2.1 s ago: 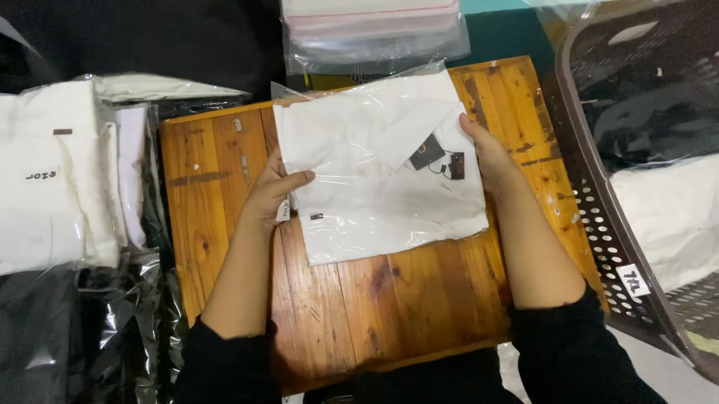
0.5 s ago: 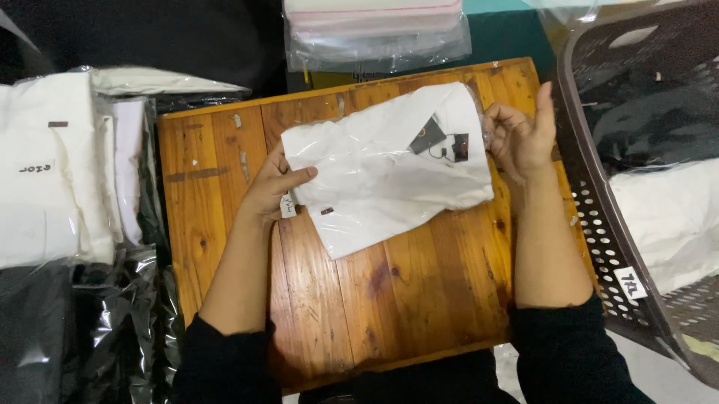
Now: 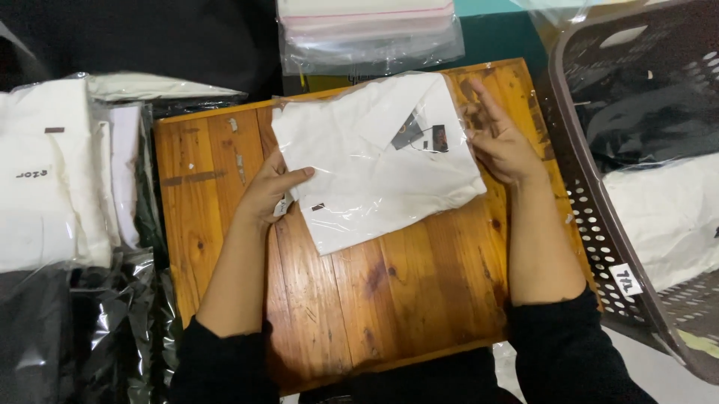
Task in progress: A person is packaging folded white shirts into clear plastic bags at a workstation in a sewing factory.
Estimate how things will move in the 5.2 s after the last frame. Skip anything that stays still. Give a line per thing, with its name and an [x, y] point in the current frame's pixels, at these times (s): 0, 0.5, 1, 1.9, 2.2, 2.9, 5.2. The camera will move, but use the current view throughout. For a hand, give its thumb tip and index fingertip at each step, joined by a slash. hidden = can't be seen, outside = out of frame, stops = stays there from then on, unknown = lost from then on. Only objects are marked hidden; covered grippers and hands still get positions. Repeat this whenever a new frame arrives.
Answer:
folded white shirt with black tags: [377, 160] [377, 163] [382, 167] [367, 174] [372, 181] [407, 154] [399, 190]
clear plastic bag with handwritten label: [382, 160] [398, 157] [410, 156] [384, 168] [382, 177] [317, 185] [430, 227]
left hand: [307, 173]/[300, 139] [302, 172]/[306, 143] [309, 181]/[318, 151] [300, 183]/[295, 134] [300, 171]/[300, 142] [202, 146]/[251, 123] [310, 289]/[330, 262]
right hand: [466, 135]/[476, 81] [514, 92]/[531, 65] [569, 100]/[520, 118] [417, 149]/[430, 126] [420, 147]/[422, 133] [469, 137]/[472, 115] [560, 253]/[537, 212]

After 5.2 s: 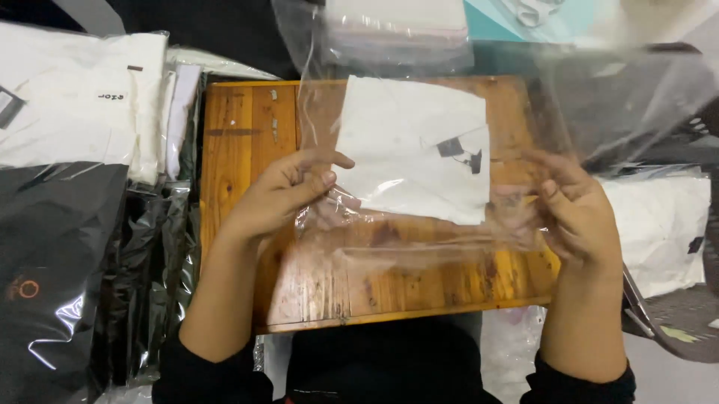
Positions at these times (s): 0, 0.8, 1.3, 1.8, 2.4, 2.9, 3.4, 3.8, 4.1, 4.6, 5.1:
clear plastic bag with handwritten label: [438, 151] [398, 238] [390, 231] [387, 228] [388, 232] [393, 228] [397, 226] [393, 234] [388, 237] stops
left hand: [336, 183]/[354, 170] [324, 187]/[326, 174] [349, 215]/[359, 185] [363, 252]/[377, 209] [331, 282]/[338, 282] [328, 238]/[324, 242] [336, 236]/[323, 223] [326, 250]/[331, 254] [326, 245]/[315, 242] [331, 236]/[320, 228] [329, 239]/[320, 227]
right hand: [542, 187]/[526, 159] [480, 197]/[480, 193] [483, 216]/[458, 221] [433, 264]/[414, 234] [442, 255]/[422, 232] [494, 303]/[445, 257] [471, 275]/[453, 259] [476, 250]/[468, 252] [470, 240]/[474, 231] [468, 239]/[458, 242] [467, 238]/[455, 241]

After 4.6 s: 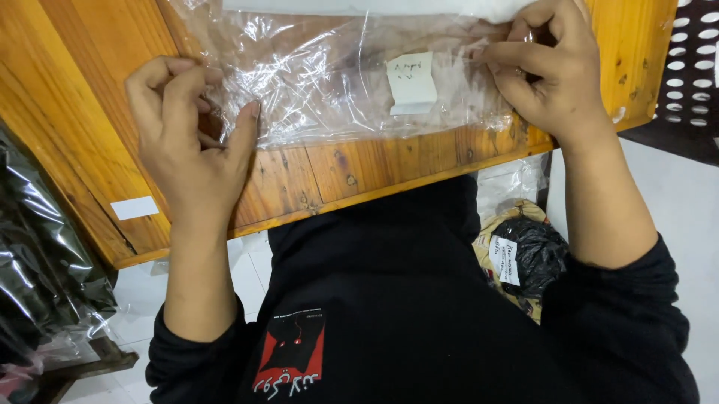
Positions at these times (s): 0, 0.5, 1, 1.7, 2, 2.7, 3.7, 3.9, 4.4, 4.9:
clear plastic bag with handwritten label: [359, 76] [358, 77] [354, 74] [352, 72] [353, 69] [367, 50] [359, 19] [365, 15] [370, 15] [377, 20]
left hand: [250, 94]/[221, 82] [248, 100]/[221, 80] [245, 95]/[219, 75] [245, 94]/[219, 71] [220, 94]/[218, 85] [223, 84]/[217, 80] [220, 15]/outside [225, 20]/outside [235, 27]/outside [238, 26]/outside
right hand: [502, 46]/[484, 56] [501, 45]/[479, 55] [505, 46]/[478, 51] [498, 41]/[475, 50] [496, 39]/[475, 51] [498, 30]/[499, 33] outside outside outside outside

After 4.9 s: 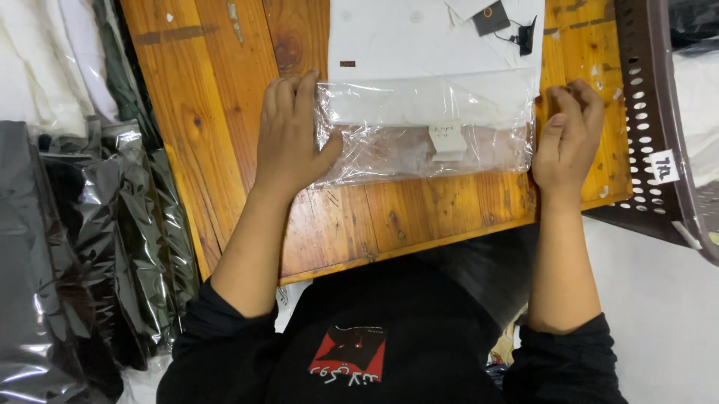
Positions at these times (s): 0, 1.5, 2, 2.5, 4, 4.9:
right hand: [563, 113]/[553, 88] [604, 123]/[561, 94] [605, 120]/[572, 114] [601, 120]/[562, 103] stops

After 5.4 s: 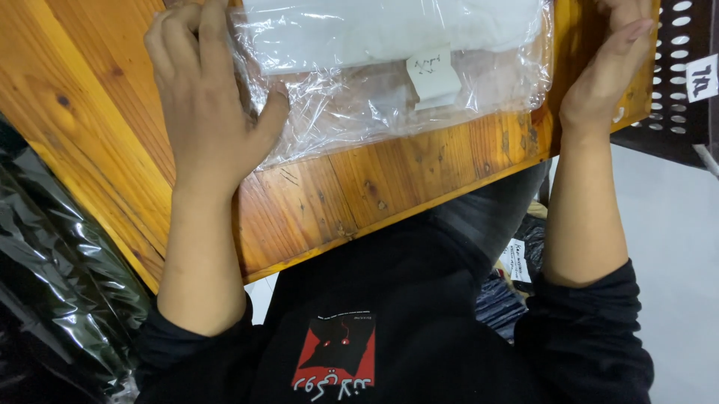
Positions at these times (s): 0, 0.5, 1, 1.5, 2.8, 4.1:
clear plastic bag with handwritten label: [395, 76] [397, 75] [391, 74] [381, 69] [283, 343] hidden
left hand: [279, 80]/outside [277, 77]/outside [260, 64]/outside [212, 48]/outside [300, 393]/[256, 348] [287, 90]/[221, 25]
right hand: [647, 29]/[588, 3] [645, 29]/outside [646, 31]/outside [488, 79]/[499, 25] [324, 338]/[306, 351] [557, 38]/outside

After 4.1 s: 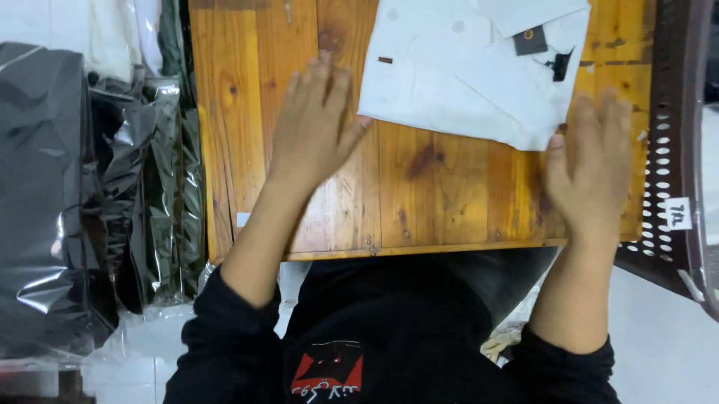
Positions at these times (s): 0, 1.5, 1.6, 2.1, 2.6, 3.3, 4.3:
folded white shirt with black tags: [474, 58] [474, 58] [474, 58] [456, 64] [467, 126] [459, 111] [459, 111]
left hand: [372, 123]/[349, 77] [361, 113]/[346, 53] [382, 106]/[370, 45] [443, 159]/[411, 95] [440, 124]/[421, 75] outside outside
right hand: [555, 141]/[581, 100] [582, 161]/[619, 135] [584, 154]/[620, 127] [498, 131]/[509, 85] [503, 136]/[521, 91] outside outside

